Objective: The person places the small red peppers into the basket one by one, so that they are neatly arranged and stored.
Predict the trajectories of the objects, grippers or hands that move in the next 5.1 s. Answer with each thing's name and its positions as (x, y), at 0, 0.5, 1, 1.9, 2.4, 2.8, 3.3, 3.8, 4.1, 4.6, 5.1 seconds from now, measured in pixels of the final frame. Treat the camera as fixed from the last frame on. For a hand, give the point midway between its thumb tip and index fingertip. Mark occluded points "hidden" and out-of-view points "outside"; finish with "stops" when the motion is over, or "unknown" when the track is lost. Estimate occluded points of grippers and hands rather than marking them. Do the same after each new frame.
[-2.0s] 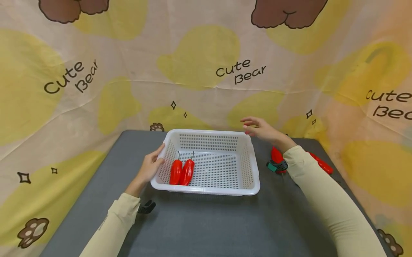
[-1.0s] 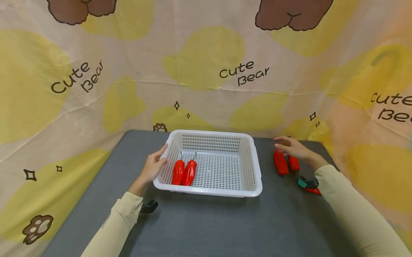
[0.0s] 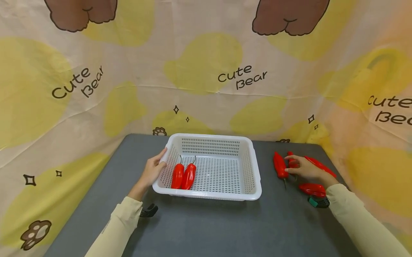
small red pepper: (280, 166) (280, 166) (279, 165) (276, 163) (277, 159) (277, 152) (276, 149) (273, 142) (271, 143) (257, 142) (245, 146)
right hand: (283, 165) (280, 169) (279, 169) (278, 166) (284, 158) (286, 151) (287, 144) (284, 136) (278, 133) (259, 128) (245, 127)

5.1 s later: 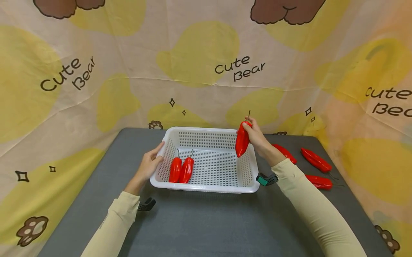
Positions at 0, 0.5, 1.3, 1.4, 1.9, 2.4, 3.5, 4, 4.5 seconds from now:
small red pepper: (243, 139) (237, 137) (208, 137) (204, 139) (201, 147) (199, 157) (200, 170) stops
right hand: (242, 120) (233, 122) (205, 128) (201, 130) (199, 139) (197, 148) (198, 162) stops

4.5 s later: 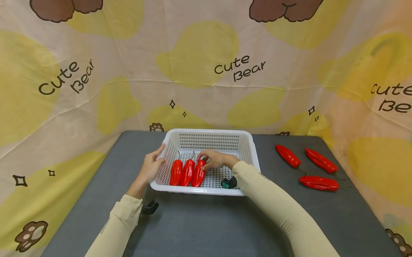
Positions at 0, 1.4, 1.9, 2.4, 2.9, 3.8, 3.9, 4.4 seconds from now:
right hand: (197, 166) (197, 160) (199, 156) (199, 150) (203, 139) (242, 127) (247, 128) (266, 134)

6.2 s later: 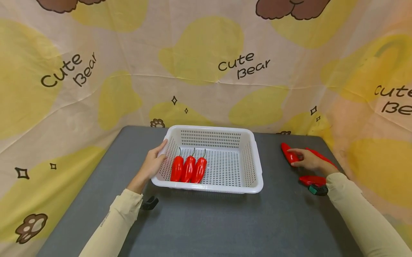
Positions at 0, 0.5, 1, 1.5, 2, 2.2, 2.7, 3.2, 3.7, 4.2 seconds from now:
small red pepper: (290, 154) (291, 152) (288, 146) (283, 144) (279, 140) (277, 137) (267, 137) (264, 130) (266, 126) (270, 127)
right hand: (287, 158) (287, 156) (284, 149) (279, 148) (275, 144) (274, 139) (269, 138) (264, 131) (268, 130) (268, 127)

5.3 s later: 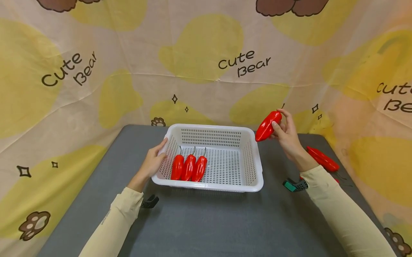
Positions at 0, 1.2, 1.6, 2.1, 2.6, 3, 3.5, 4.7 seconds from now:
small red pepper: (268, 126) (225, 121) (220, 121) (215, 125) (211, 136) (211, 145) (212, 155) (212, 168)
right hand: (272, 116) (228, 110) (223, 111) (217, 116) (210, 126) (207, 136) (206, 146) (209, 159)

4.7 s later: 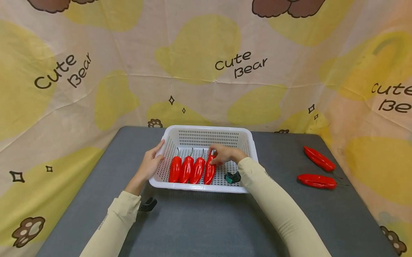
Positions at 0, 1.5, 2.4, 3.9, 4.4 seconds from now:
right hand: (207, 161) (205, 153) (213, 138) (287, 142) (316, 150)

